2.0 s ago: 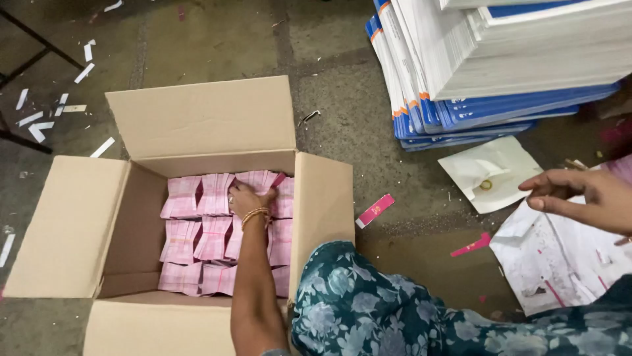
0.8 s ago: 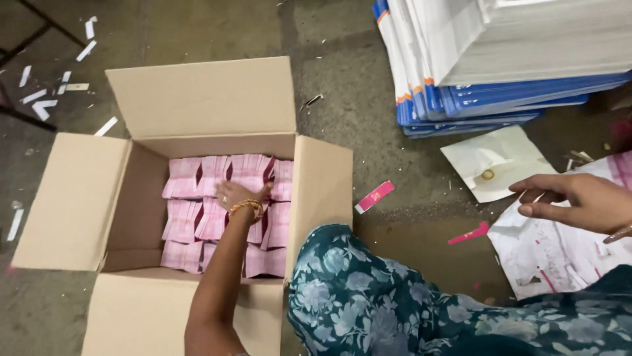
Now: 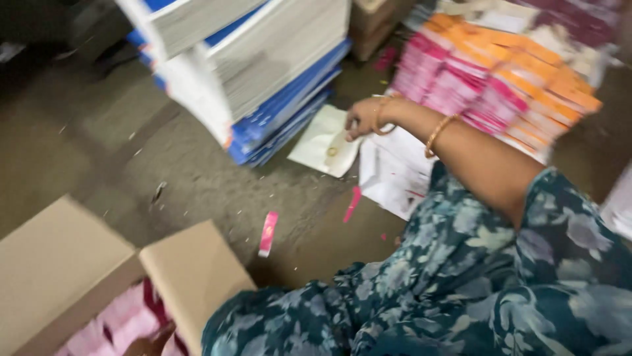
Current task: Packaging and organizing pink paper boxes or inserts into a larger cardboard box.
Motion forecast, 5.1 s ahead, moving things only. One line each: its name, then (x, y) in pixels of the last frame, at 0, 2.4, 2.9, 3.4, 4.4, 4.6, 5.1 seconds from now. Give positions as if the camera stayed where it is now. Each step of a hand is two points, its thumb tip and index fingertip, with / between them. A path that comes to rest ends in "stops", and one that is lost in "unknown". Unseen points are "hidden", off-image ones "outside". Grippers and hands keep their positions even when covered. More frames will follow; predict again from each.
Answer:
stack of pink paper inserts: (502, 111) (502, 111) (491, 105) (473, 124) (342, 215) (346, 219) (338, 218)
right hand: (349, 141)/(349, 129) (516, 87)/(518, 108) (512, 95)/(505, 112) (488, 125)/(484, 127) (363, 224)/(356, 200) (362, 235)/(352, 201) (347, 228)/(348, 192)

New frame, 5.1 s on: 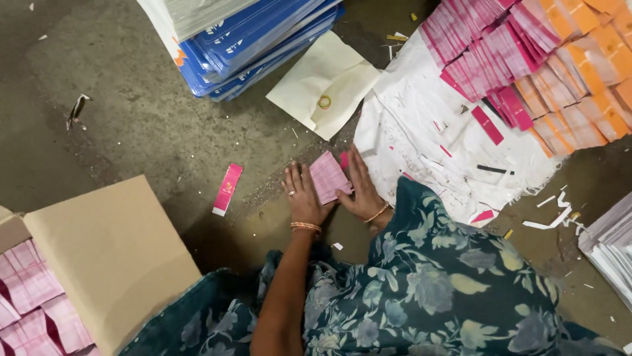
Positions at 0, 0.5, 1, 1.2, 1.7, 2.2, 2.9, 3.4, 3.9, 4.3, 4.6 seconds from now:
stack of pink paper inserts: (330, 178) (334, 173) (342, 170) (340, 171) (340, 174) (337, 176) (336, 175) (338, 173) (333, 162) (327, 162) (327, 161)
small stack of pink paper inserts: (511, 107) (511, 107) (511, 107) (531, 96) (524, 98) (512, 99) (512, 101) (506, 108) (454, 141) (348, 184) (346, 184)
left hand: (336, 199)/(303, 165) (344, 198)/(315, 165) (348, 193)/(324, 156) (345, 195)/(321, 159) (344, 199)/(319, 162) (343, 199)/(317, 164) (340, 200)/(314, 163) (342, 199)/(317, 162) (342, 184)/(312, 162) (345, 182)/(307, 164) (343, 179)/(309, 162)
right hand: (338, 192)/(349, 152) (333, 186)/(342, 149) (546, 120)/(556, 116) (564, 108)/(569, 107) (535, 106)/(548, 97) (521, 103)/(537, 99) (513, 116)/(535, 107) (499, 122)/(534, 111) (458, 157)/(471, 137) (359, 181)/(352, 174) (356, 183)/(349, 175)

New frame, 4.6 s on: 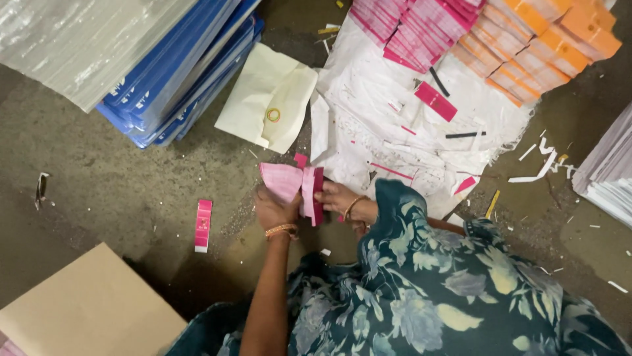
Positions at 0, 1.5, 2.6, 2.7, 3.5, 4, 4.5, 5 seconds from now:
stack of pink paper inserts: (281, 181) (298, 191) (304, 203) (307, 205) (305, 189) (304, 177) (302, 180) (299, 182)
left hand: (301, 195)/(263, 187) (325, 214)/(282, 189) (332, 220)/(281, 195) (333, 225)/(282, 194) (303, 193)/(285, 179) (320, 205)/(279, 177) (321, 200)/(276, 176) (321, 200)/(279, 179)
right hand: (316, 195)/(309, 188) (303, 204)/(307, 164) (294, 202)/(286, 175) (295, 200)/(287, 178) (328, 210)/(290, 183) (316, 177)/(298, 154) (322, 177)/(314, 158) (309, 195)/(307, 163)

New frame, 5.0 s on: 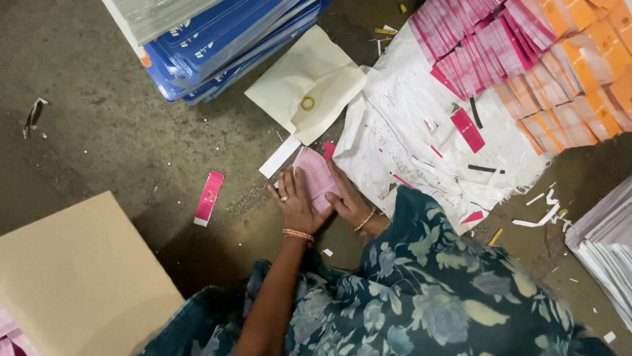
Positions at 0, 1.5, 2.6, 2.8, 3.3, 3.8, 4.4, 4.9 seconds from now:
stack of pink paper inserts: (317, 178) (321, 181) (320, 187) (320, 188) (319, 183) (292, 177) (279, 160) (275, 118)
yellow rubber band: hidden hidden hidden hidden (310, 106) (312, 108) (315, 121) (382, 109)
left hand: (333, 201)/(296, 169) (328, 211)/(292, 164) (328, 209)/(296, 166) (328, 212)/(297, 169) (326, 210)/(290, 167) (286, 187)/(290, 167) (246, 187)/(277, 128) (320, 197)/(333, 93)
right hand: (325, 193)/(330, 161) (325, 160)/(315, 145) (321, 170)/(305, 163) (323, 172)/(308, 160) (332, 138)/(319, 127) (315, 113)/(314, 112) (317, 119)/(315, 119) (451, 162)/(431, 161)

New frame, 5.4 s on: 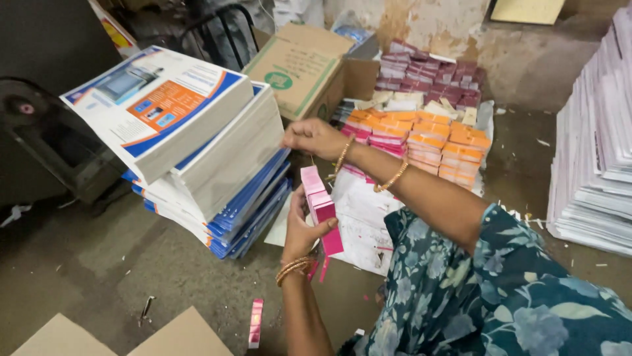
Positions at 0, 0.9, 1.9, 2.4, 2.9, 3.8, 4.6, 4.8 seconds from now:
stack of pink paper inserts: (321, 206) (304, 206) (254, 214) (290, 201) (315, 203) outside outside outside
yellow rubber band: (312, 158) hidden (283, 187) hidden hidden hidden hidden hidden
left hand: (339, 223)/(311, 183) (321, 214)/(297, 190) (268, 202)/(238, 217) (306, 212)/(260, 191) (325, 234)/(290, 192) outside outside outside
right hand: (290, 140)/(286, 146) (303, 201)/(310, 199) (284, 177)/(273, 163) (270, 189)/(274, 167) (294, 179)/(292, 188) (297, 192)/(298, 190) (283, 228)/(283, 225) (290, 227)/(288, 226)

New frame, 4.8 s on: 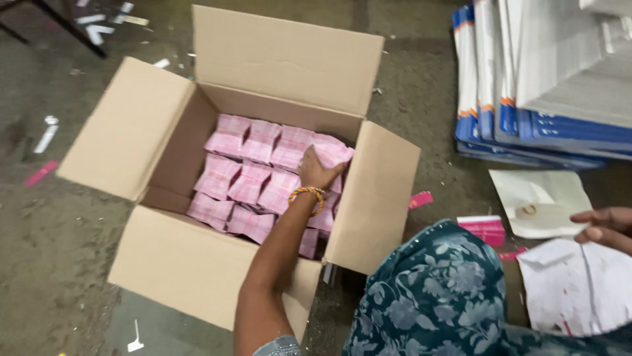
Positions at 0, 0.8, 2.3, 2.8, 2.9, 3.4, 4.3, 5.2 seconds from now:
stack of pink paper inserts: (332, 152) (336, 171) (337, 168) (328, 170) (327, 171) (322, 175) (327, 167) (327, 167)
left hand: (343, 163)/(309, 147) (325, 144)/(317, 140) (315, 144)/(318, 134) (312, 153)/(320, 137) (312, 151)/(320, 137) (345, 169)/(339, 146) (321, 200)/(318, 150) (338, 200)/(345, 158)
right hand: (585, 230)/(577, 221) (572, 249)/(572, 240) (572, 250)/(564, 237) (563, 258)/(558, 241) (562, 260)/(558, 242) (564, 269)/(558, 251) (564, 265)/(562, 247) (548, 266)/(545, 248)

